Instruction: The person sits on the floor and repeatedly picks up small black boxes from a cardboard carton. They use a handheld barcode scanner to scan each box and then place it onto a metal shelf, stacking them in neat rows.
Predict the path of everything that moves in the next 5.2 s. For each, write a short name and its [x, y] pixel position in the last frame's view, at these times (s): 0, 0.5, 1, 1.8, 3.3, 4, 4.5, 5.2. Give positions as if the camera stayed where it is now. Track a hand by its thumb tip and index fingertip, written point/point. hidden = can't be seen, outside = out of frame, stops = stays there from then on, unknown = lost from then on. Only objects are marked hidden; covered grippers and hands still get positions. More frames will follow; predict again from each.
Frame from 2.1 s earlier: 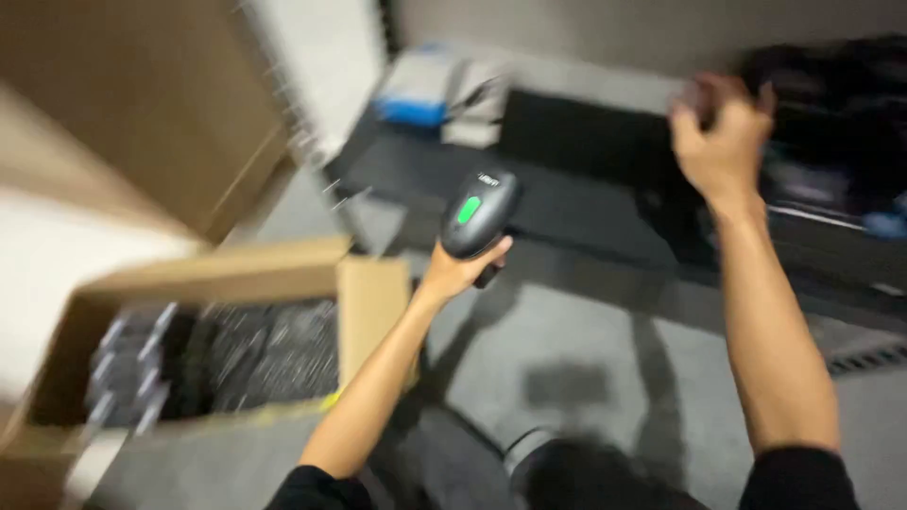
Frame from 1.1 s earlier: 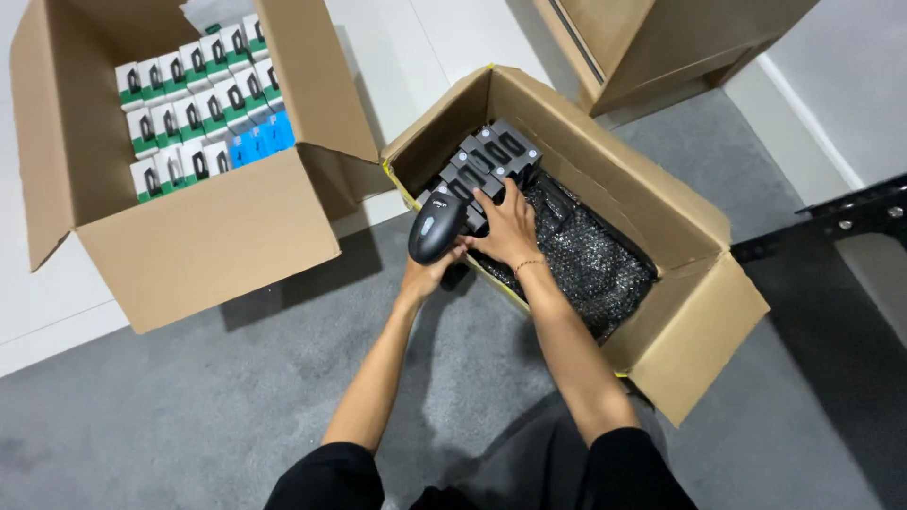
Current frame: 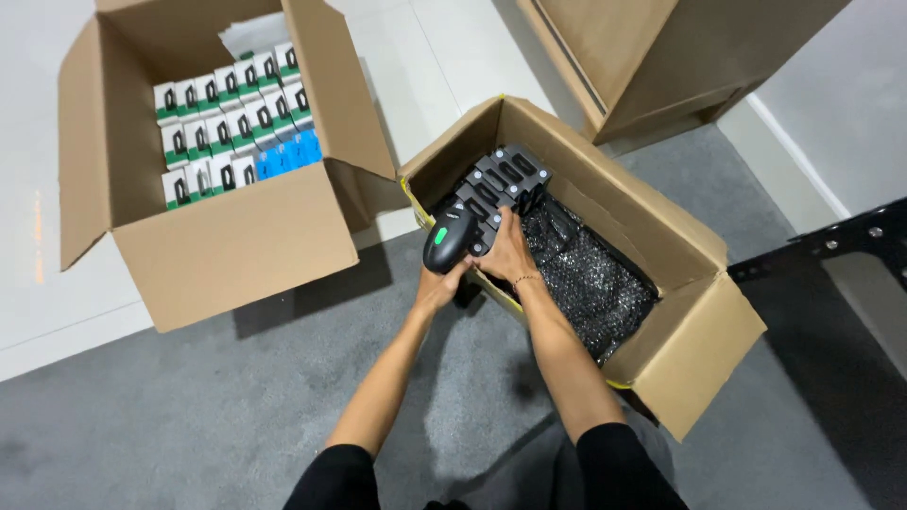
black handheld barcode scanner: [449, 239] [478, 246] [493, 272] [468, 248] [549, 301] stops
bunch of small black boxes: [482, 215] [537, 271] [570, 317] hidden [594, 336] stops
left hand: [474, 257]/[472, 256] [493, 270]/[484, 264] [509, 302]/[493, 286] [485, 268]/[475, 252] [560, 331]/[549, 325] [560, 331]/[550, 332] stops
right hand: [466, 259]/[497, 208] [538, 307]/[563, 250] [572, 363]/[592, 311] [487, 223]/[506, 161] [609, 323]/[627, 265] [641, 286]/[645, 259] [637, 281]/[649, 257] [631, 298]/[646, 257]

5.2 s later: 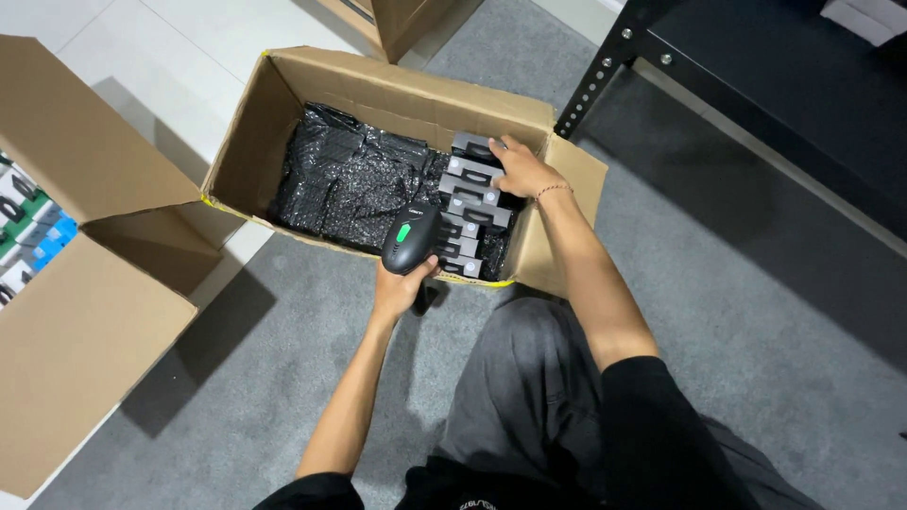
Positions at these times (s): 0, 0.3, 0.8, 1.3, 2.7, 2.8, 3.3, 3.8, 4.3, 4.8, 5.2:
black handheld barcode scanner: [411, 238] [406, 242] [495, 210] [716, 281] [793, 353] [778, 369] [776, 399] [819, 417] outside outside outside
black power bank box: [472, 166] [472, 164] [598, 181] outside outside outside [897, 382] outside outside outside outside
black power bank box: [476, 146] [476, 147] [636, 128] outside outside stops
left hand: [441, 259]/[434, 260] [432, 263]/[428, 259] [524, 247]/[522, 243] [733, 330]/[730, 317] [804, 404]/[786, 394] [789, 420]/[768, 406] [776, 448]/[753, 441] [806, 464]/[775, 464] outside outside outside/[881, 342]
right hand: [495, 188]/[491, 143] [498, 184]/[494, 141] [613, 178]/[676, 122] outside outside outside outside outside outside outside outside

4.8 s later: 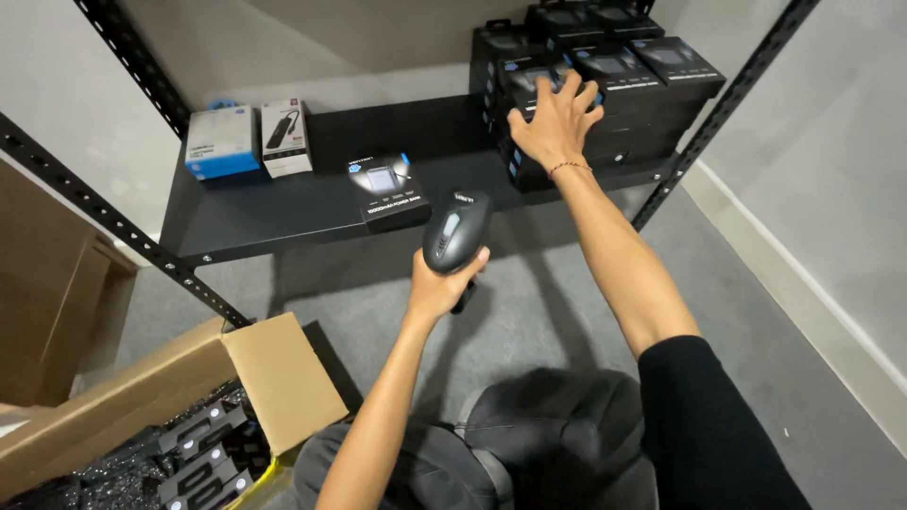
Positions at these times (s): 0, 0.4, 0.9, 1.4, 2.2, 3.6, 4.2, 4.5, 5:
black handheld barcode scanner: [456, 232] [430, 252] [358, 284] [345, 307] [384, 291] [402, 337] [430, 339] [438, 348] [425, 288]
black power bank box: [387, 188] [387, 188] [376, 180] [407, 175] [468, 233] [473, 262] [464, 244] [469, 245] [460, 259]
left hand: [486, 253]/[476, 267] [460, 271]/[441, 283] [394, 298]/[383, 303] [383, 318]/[378, 323] [418, 309]/[409, 282] [435, 360]/[431, 358] [460, 365]/[456, 376] [467, 375]/[462, 392] [462, 307]/[442, 286]
right hand: [515, 112]/[539, 86] [517, 110]/[542, 94] [372, 196]/[407, 161] [434, 210]/[458, 165] [487, 257]/[517, 207] [517, 250]/[451, 235] [500, 235]/[460, 221] [506, 237]/[467, 220] [486, 295]/[465, 269]

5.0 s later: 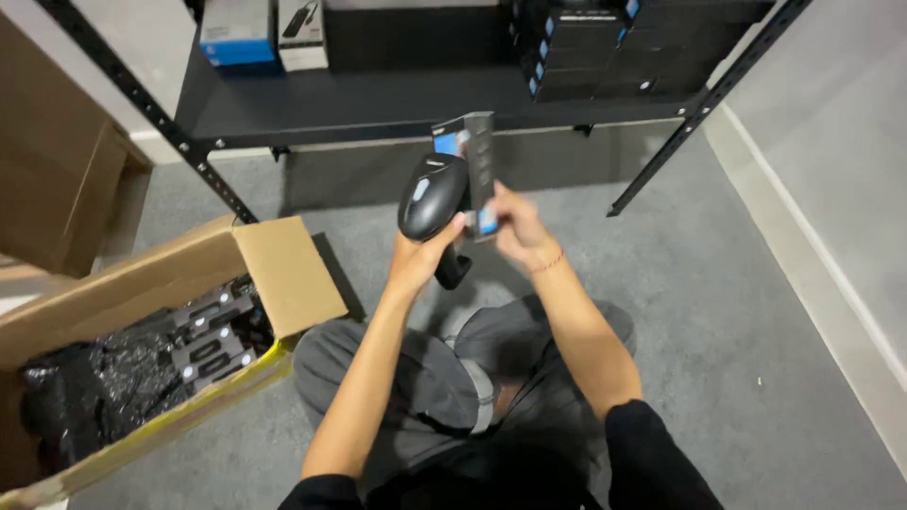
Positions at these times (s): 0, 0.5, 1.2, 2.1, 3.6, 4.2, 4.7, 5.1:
black handheld barcode scanner: [432, 197] [449, 64] [435, 42] [441, 47] [154, 425] [158, 401] [154, 400] [178, 364]
black power bank box: [471, 173] outside outside outside hidden hidden hidden hidden
black power bank box: hidden hidden hidden hidden [205, 302] [215, 301] [195, 297] [266, 284]
left hand: [467, 218]/[450, 198] [483, 92]/[479, 86] [463, 64]/[458, 80] [465, 74]/[460, 88] [193, 403]/[175, 407] [194, 385]/[187, 391] [187, 383]/[178, 389] [225, 350]/[204, 349]
right hand: [492, 214]/[474, 187] [526, 41]/outside outside outside [220, 341]/[212, 322] [261, 318]/[242, 292] [219, 302]/[201, 279] [264, 279]/[270, 255]

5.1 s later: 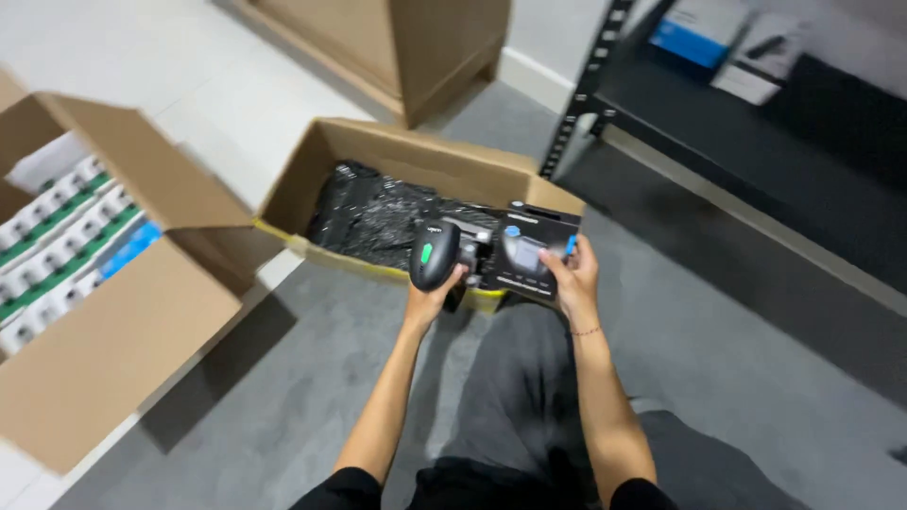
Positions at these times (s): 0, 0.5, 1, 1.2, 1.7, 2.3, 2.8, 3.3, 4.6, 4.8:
black handheld barcode scanner: [434, 255] [635, 277] [779, 366] [773, 370] [752, 367] [769, 405] [764, 414] [813, 345] [899, 266] [888, 263]
black power bank box: [536, 252] [702, 316] [891, 395] [883, 381] [846, 363] [851, 348] [854, 350] [896, 368] outside outside
left hand: [468, 274]/[453, 258] [657, 315]/[644, 289] [804, 429]/[797, 408] [787, 422]/[779, 410] [759, 415]/[739, 412] [765, 454]/[739, 456] [760, 460]/[734, 466] [837, 397]/[839, 363] outside/[906, 302] outside/[903, 298]
right hand: [539, 248]/[558, 233] [687, 324]/[770, 317] outside outside/[886, 330] [905, 407]/[871, 329] [906, 399]/[881, 319] outside/[895, 327] [852, 389]/outside outside outside

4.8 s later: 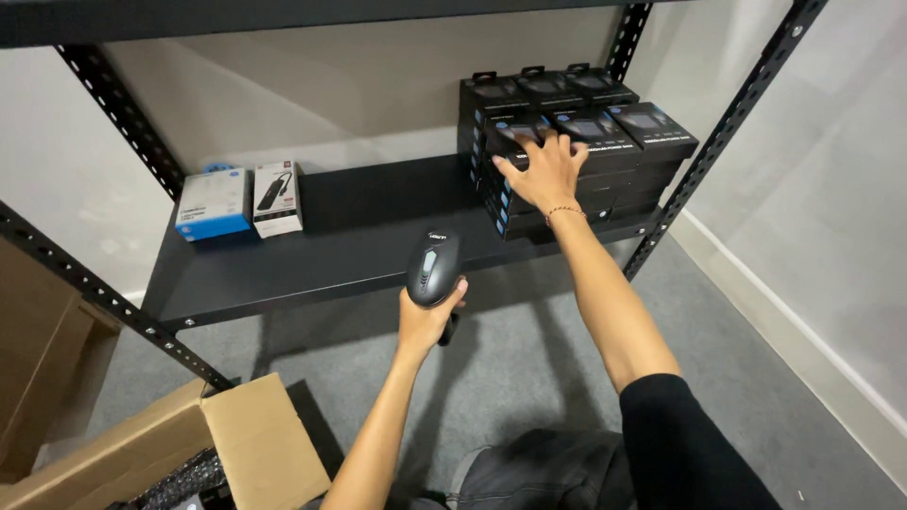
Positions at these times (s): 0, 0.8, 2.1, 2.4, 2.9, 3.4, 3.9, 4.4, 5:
black handheld barcode scanner: [432, 268] [347, 342] outside outside outside outside outside outside [226, 478]
pair of black power bank boxes: hidden outside outside outside outside outside outside outside [280, 411]
left hand: [468, 284]/[459, 277] [382, 358]/[370, 348] outside outside outside outside outside outside [270, 495]/[246, 478]
right hand: [496, 163]/[517, 140] [496, 159]/[521, 137] outside outside/[187, 507] outside/[182, 476] outside/[191, 486] outside/[196, 476] outside/[162, 453] [290, 419]/[298, 365]

